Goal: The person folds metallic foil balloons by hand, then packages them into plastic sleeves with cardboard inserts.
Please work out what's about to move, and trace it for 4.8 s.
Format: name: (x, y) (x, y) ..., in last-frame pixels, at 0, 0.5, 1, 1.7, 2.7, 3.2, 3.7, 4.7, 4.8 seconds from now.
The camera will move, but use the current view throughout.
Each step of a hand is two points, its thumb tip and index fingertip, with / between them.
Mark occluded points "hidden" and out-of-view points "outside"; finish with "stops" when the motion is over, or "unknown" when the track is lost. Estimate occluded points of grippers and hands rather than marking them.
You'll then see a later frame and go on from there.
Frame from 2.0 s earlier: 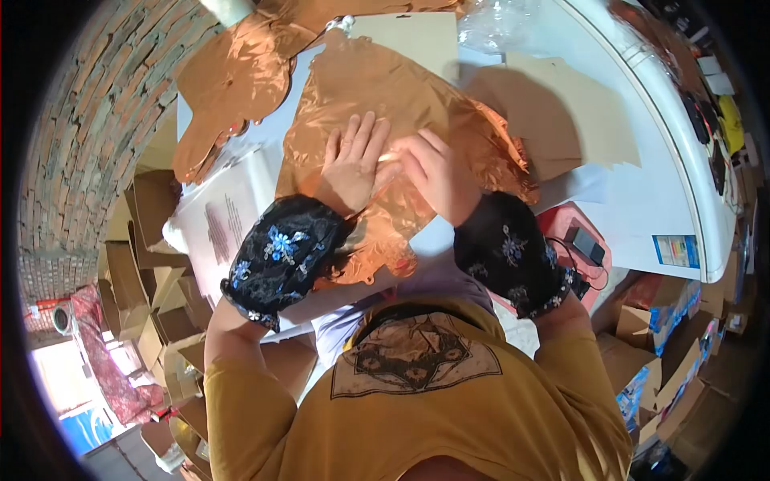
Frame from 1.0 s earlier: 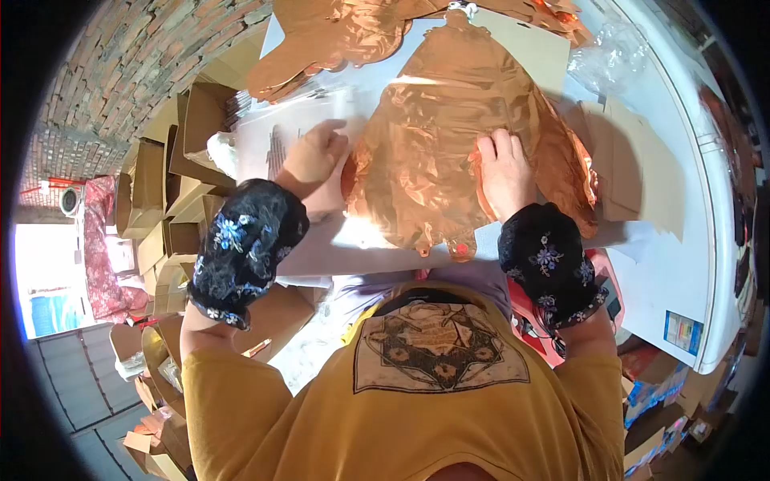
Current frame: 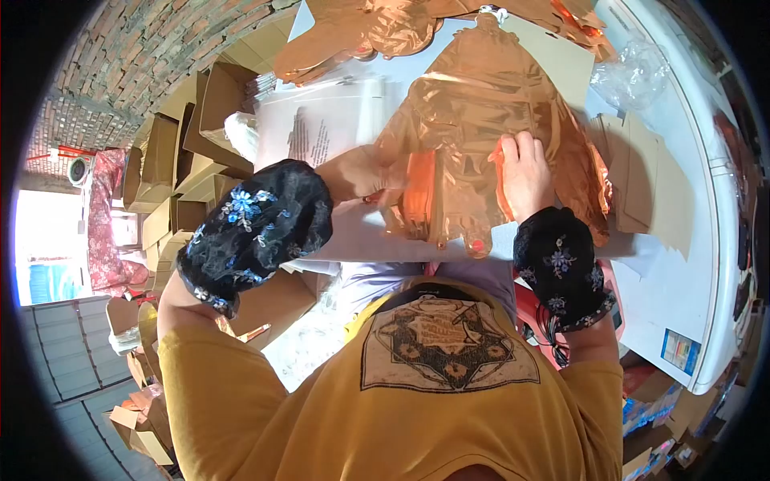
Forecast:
copper foil balloon: (479, 132) (491, 127) (487, 129) (488, 127) (484, 128) (486, 124) (496, 116) (516, 120) (517, 121)
left hand: (410, 179)/(403, 186) (477, 157)/(481, 156) (464, 196)/(477, 175) (489, 215)/(497, 181) (484, 211)/(490, 186) (388, 179)/(361, 166) (399, 163)/(385, 155) (478, 127)/(481, 105) (481, 129)/(483, 105)
right hand: (507, 159)/(505, 143) (492, 169)/(495, 157) (493, 171)/(502, 149) (501, 164)/(505, 148) (503, 167)/(500, 152) (504, 166)/(499, 152) (504, 167)/(500, 152) (491, 174)/(504, 146) (492, 170)/(508, 143)

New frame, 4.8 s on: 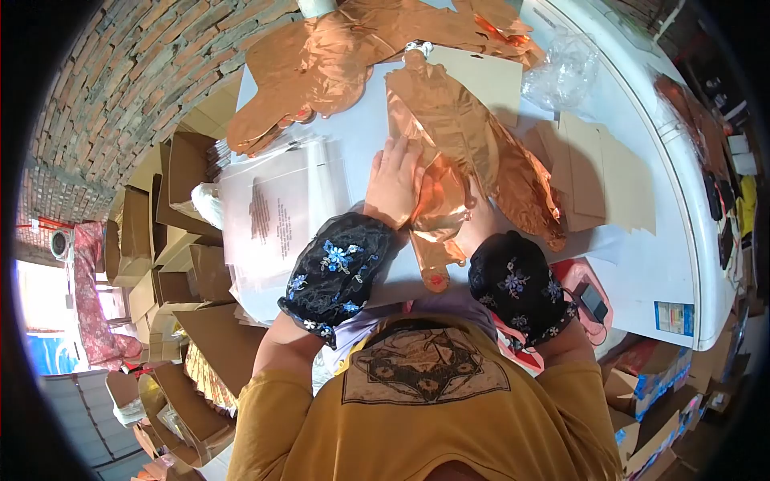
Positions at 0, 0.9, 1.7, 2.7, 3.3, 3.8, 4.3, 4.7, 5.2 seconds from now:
copper foil balloon: (451, 154) (453, 160) (462, 164) (440, 164) (436, 168) (438, 163) (439, 164) (439, 157) (437, 164)
left hand: (420, 169)/(418, 146) (423, 171)/(423, 143) (431, 159)/(429, 137) (422, 157)/(422, 142) (421, 156)/(425, 132) stops
right hand: (435, 206)/(446, 177) (437, 226)/(441, 194) (435, 253)/(440, 210) (434, 254)/(436, 244) (432, 277)/(446, 256) (434, 263)/(435, 230) (422, 127)/(424, 92) (404, 119)/(399, 84) (405, 93)/(394, 74)

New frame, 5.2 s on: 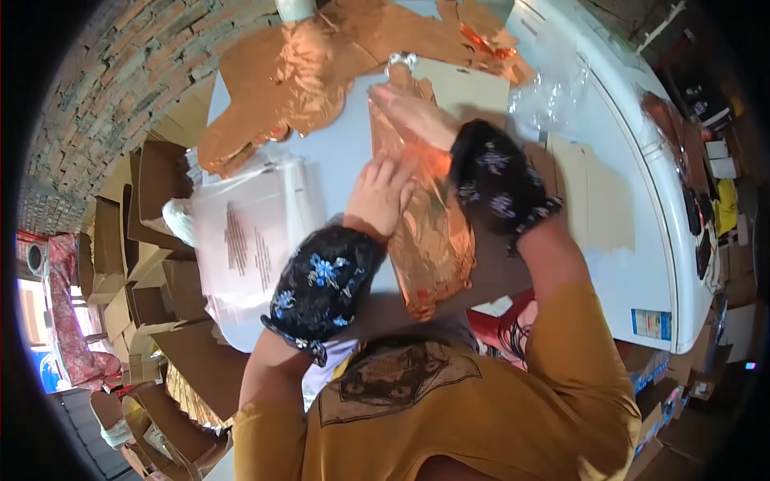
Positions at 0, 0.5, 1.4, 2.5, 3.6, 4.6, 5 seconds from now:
copper foil balloon: (421, 190) (420, 198) (430, 188) (425, 227) (426, 233) (415, 160) (415, 149)
beige cardboard insert: (592, 192) (592, 192) (587, 198) (449, 125) (405, 159) (367, 141) (364, 141)
left hand: (410, 185)/(413, 159) (410, 181)/(414, 158) (398, 255)/(410, 225) (397, 255)/(406, 226) (386, 242)/(396, 212) (386, 185)/(384, 179) (400, 181)/(381, 185)
right hand: (390, 113)/(378, 91) (438, 253)/(426, 211) (591, 187)/(622, 166) (528, 163)/(524, 164) (437, 169)/(423, 158) (451, 165)/(441, 143) (454, 163)/(446, 141)

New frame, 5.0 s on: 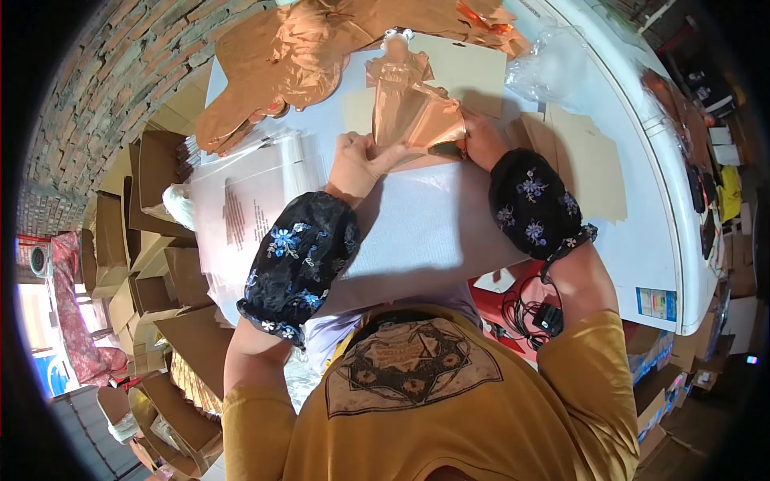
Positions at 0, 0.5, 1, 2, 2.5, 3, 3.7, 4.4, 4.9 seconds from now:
copper foil balloon: (411, 118) (413, 120) (409, 131) (425, 200) (414, 119) (413, 119) (422, 200) (424, 200) (412, 120)
beige cardboard insert: (361, 113) (361, 113) (369, 119) (408, 129) (363, 114) (362, 113) (405, 128) (404, 129) (360, 118)
left hand: (398, 149)/(379, 155) (388, 152)/(373, 147) (389, 187)/(385, 174) (388, 193)/(394, 179) (388, 150)/(377, 154) (386, 150)/(371, 147) (387, 198)/(395, 184) (392, 194)/(395, 179) (385, 152)/(366, 146)
right hand: (452, 131)/(443, 110) (452, 131)/(446, 113) (447, 135)/(441, 114) (437, 146)/(435, 123) (451, 131)/(445, 116) (457, 134)/(451, 118) (442, 143)/(435, 124) (443, 144)/(435, 124) (454, 135)/(447, 112)

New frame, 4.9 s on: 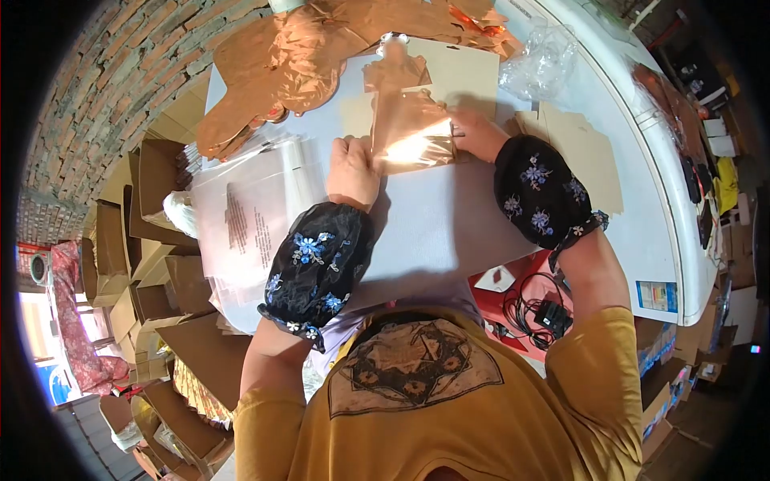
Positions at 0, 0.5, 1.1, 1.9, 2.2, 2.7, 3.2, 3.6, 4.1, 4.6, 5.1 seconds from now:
copper foil balloon: (409, 123) (403, 123) (401, 122) (402, 130) (403, 133) (394, 75) (395, 73) (403, 72) (405, 77) (403, 79) (403, 72)
beige cardboard insert: (359, 120) (353, 125) (353, 125) (450, 106) (451, 65) (392, 132) (399, 132) (410, 130) (405, 135) stops
left hand: (384, 154)/(365, 149) (384, 154)/(356, 136) (421, 200)/(397, 158) unknown
right hand: (450, 136)/(442, 114) (415, 194)/(412, 155) (427, 183)/(428, 147) (486, 104)/(490, 107) (521, 107)/(524, 113) (405, 157)/(399, 135) (404, 158)/(399, 135) (406, 157)/(397, 135) (408, 165)/(397, 141) stops

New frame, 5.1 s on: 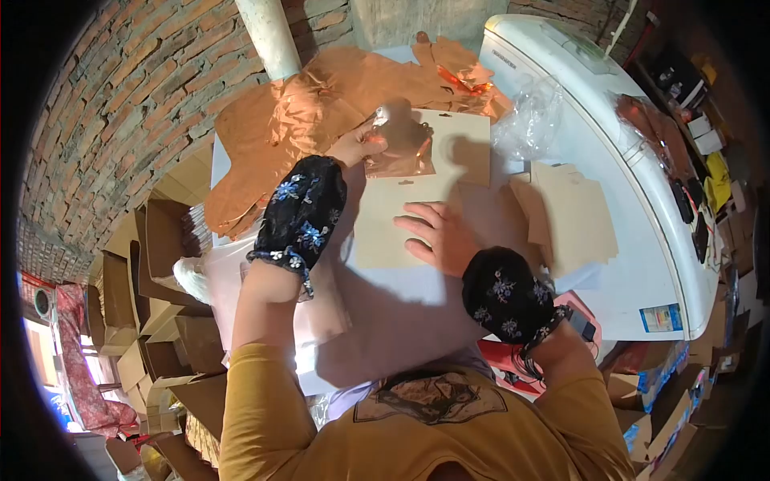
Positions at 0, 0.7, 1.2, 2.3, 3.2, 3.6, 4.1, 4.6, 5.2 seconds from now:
copper foil balloon: (399, 149) (406, 203) stops
beige cardboard insert: (407, 221) (400, 236) (399, 240) (404, 230) stops
left hand: (385, 148)/(390, 132) (389, 218)/(401, 198) (400, 201)/(409, 192) (426, 209)/(424, 187) (420, 210)/(416, 185) (422, 209)/(417, 183) (422, 210)/(416, 182) (424, 210)/(417, 182) (427, 214)/(425, 184)
right hand: (413, 244)/(402, 223) (411, 246)/(413, 228) (411, 247)/(412, 231) (438, 237)/(438, 228) (446, 231)/(453, 202) (441, 233)/(452, 204) (437, 233)/(449, 205) stops

